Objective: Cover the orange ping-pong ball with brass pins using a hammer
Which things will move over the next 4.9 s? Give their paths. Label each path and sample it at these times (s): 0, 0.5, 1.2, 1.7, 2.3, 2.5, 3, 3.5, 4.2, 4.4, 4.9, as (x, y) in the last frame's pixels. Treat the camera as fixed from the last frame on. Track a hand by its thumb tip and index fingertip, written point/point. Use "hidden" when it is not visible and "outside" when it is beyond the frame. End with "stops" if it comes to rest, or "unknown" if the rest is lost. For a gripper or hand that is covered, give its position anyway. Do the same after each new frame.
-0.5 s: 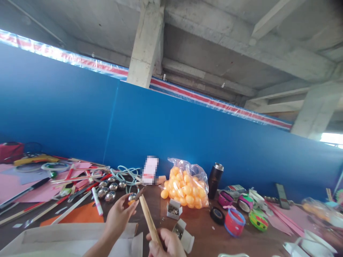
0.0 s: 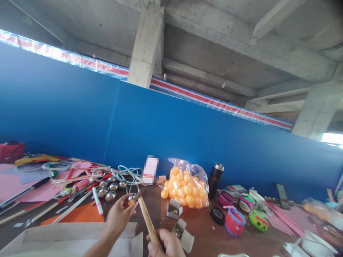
wooden-handled hammer: hidden (149, 218) (148, 219) (149, 218) (151, 218) (152, 218) (152, 226) stops

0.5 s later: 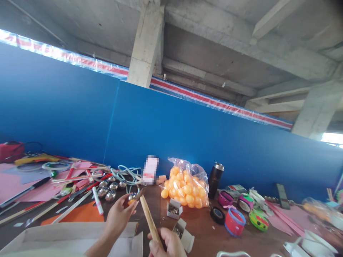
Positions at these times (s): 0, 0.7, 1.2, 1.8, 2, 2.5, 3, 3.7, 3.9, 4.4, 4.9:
wooden-handled hammer: (149, 218) (148, 218) (149, 217) (152, 218) (152, 218) (153, 226) (152, 226) (152, 227) (154, 226) (153, 227) (153, 229)
right hand: (151, 241)/(148, 238) (150, 242)/(148, 238) (151, 241)/(148, 238) (152, 238)/(150, 237) (153, 236)/(150, 236) (156, 244)/(154, 248) (158, 248)/(156, 242) (160, 247)/(158, 242) (161, 245)/(159, 240) (163, 236)/(159, 236) (179, 227)/(175, 230)

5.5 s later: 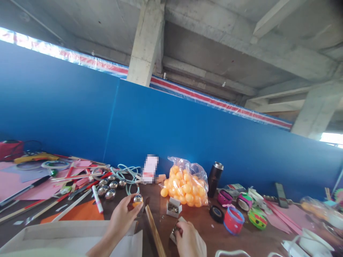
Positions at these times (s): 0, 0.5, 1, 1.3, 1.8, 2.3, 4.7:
small brass pin: hidden hidden hidden hidden hidden (172, 225) (167, 219)
right hand: (181, 231)/(176, 230) (181, 231)/(174, 231) (181, 234)/(176, 236) (181, 235)/(175, 237) (179, 233)/(174, 236) (176, 225)/(174, 230) (170, 220)/(168, 224)

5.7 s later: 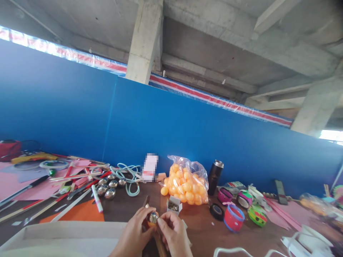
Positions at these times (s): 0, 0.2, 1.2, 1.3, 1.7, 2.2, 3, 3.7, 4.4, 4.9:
orange ping-pong ball studded with pins: (153, 218) (153, 217) (154, 221) (154, 221) (154, 221) (154, 221) (155, 224) (155, 226) stops
left hand: (152, 226)/(157, 211) (154, 224)/(157, 209) (157, 229)/(159, 213) (156, 229)/(159, 213) (155, 229)/(160, 213) (151, 231)/(159, 212) (152, 233)/(161, 217) (151, 236)/(161, 218) stops
right hand: (159, 218)/(160, 224) (161, 216)/(161, 222) (163, 219)/(162, 223) (162, 220)/(162, 224) (162, 220)/(162, 225) (160, 220)/(161, 224) (161, 224)/(163, 229) (161, 222)/(163, 228) (161, 225)/(164, 230) (161, 225)/(164, 230)

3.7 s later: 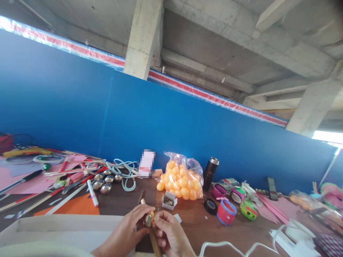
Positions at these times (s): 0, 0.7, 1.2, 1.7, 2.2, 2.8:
orange ping-pong ball studded with pins: (150, 219) (150, 220) (150, 220) (149, 221) (150, 225) (151, 227)
left hand: (146, 228)/(156, 211) (145, 230)/(156, 212) (145, 231)/(156, 212) (146, 230)/(156, 213) (147, 233)/(158, 216) (147, 235)/(159, 218)

